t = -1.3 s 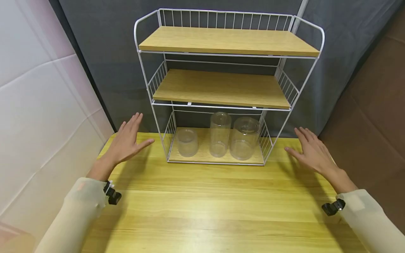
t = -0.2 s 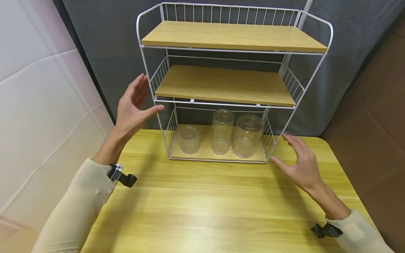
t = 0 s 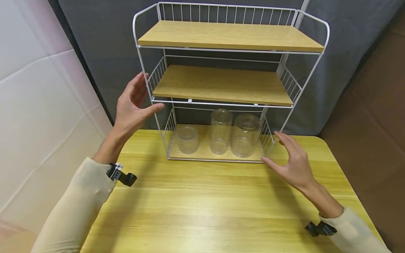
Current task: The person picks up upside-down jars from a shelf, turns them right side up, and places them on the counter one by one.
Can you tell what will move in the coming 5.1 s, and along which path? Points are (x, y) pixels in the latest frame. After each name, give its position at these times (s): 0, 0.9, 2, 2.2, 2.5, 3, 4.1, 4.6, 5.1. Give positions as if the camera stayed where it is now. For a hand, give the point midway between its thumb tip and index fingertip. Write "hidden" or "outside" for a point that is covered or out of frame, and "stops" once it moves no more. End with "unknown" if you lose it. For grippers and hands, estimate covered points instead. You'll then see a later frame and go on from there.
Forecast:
wide clear plastic jar: (245, 136) (245, 136) (245, 137) (245, 138) (246, 141) (244, 148) (233, 142) (230, 141) (218, 148)
left hand: (146, 91) (151, 88) (152, 88) (152, 88) (151, 89) (136, 89) (199, 150) (201, 150) (187, 146)
right hand: (259, 145) (244, 129) (239, 128) (240, 129) (240, 133) (240, 139) (247, 132) (244, 134) (239, 147)

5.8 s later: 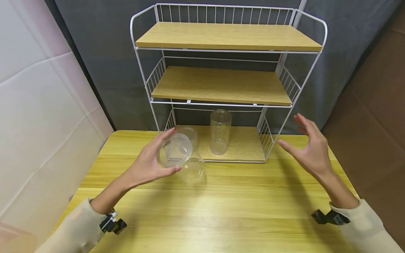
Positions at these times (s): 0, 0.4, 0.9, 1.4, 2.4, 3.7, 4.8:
wide clear plastic jar: (184, 159) (170, 163) (160, 166) (154, 170) (146, 168) stops
left hand: (170, 149) (160, 152) (151, 154) (144, 157) (137, 158) (163, 143) (200, 124)
right hand: (278, 129) (282, 114) (281, 104) (280, 100) stops

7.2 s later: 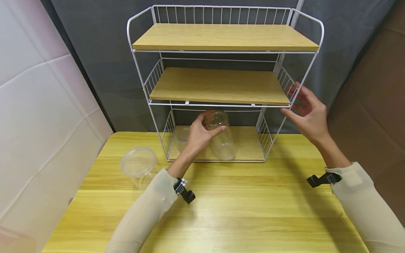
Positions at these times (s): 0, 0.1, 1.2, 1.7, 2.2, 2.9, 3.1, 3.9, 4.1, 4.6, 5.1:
tall narrow clear plastic jar: (221, 136) (223, 137) (239, 135) (239, 138) (242, 139) (263, 142) (268, 144) (284, 163) (287, 163) stops
left hand: (209, 119) (209, 120) (202, 121) (201, 125) (199, 133) (158, 113) (140, 106) (142, 98) (143, 96) stops
right hand: (278, 98) (278, 99) (256, 147) (256, 145) (263, 140) (275, 137) (274, 140) (280, 153) (283, 153) stops

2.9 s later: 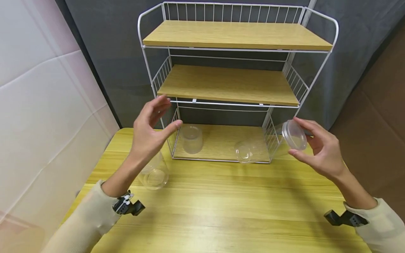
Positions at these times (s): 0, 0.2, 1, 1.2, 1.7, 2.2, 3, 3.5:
tall narrow clear plastic jar: (271, 143) (276, 145) (291, 164) (294, 165) stops
left hand: (166, 110) (148, 102) (150, 94) (151, 93) (156, 94) stops
right hand: (283, 138) (282, 141) (287, 154) (290, 155) (294, 155) (293, 154) (262, 155) (238, 150)

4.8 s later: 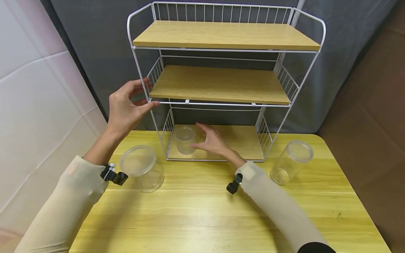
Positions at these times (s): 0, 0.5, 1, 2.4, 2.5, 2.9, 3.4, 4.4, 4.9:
short clear plastic jar: (186, 140) (186, 140) (186, 140) (198, 146) (201, 146) (208, 147) (214, 144) (217, 144) (216, 155)
right hand: (186, 135) (180, 135) (177, 135) (191, 141) (193, 142) (203, 142) (214, 138) (219, 141) (216, 159)

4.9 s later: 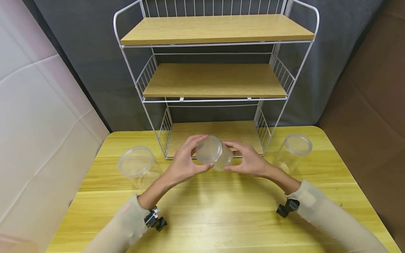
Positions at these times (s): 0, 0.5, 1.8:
short clear plastic jar: (214, 153) (213, 164) (214, 169)
left hand: (202, 151) (205, 162) (204, 162)
right hand: (214, 156) (212, 166) (216, 164)

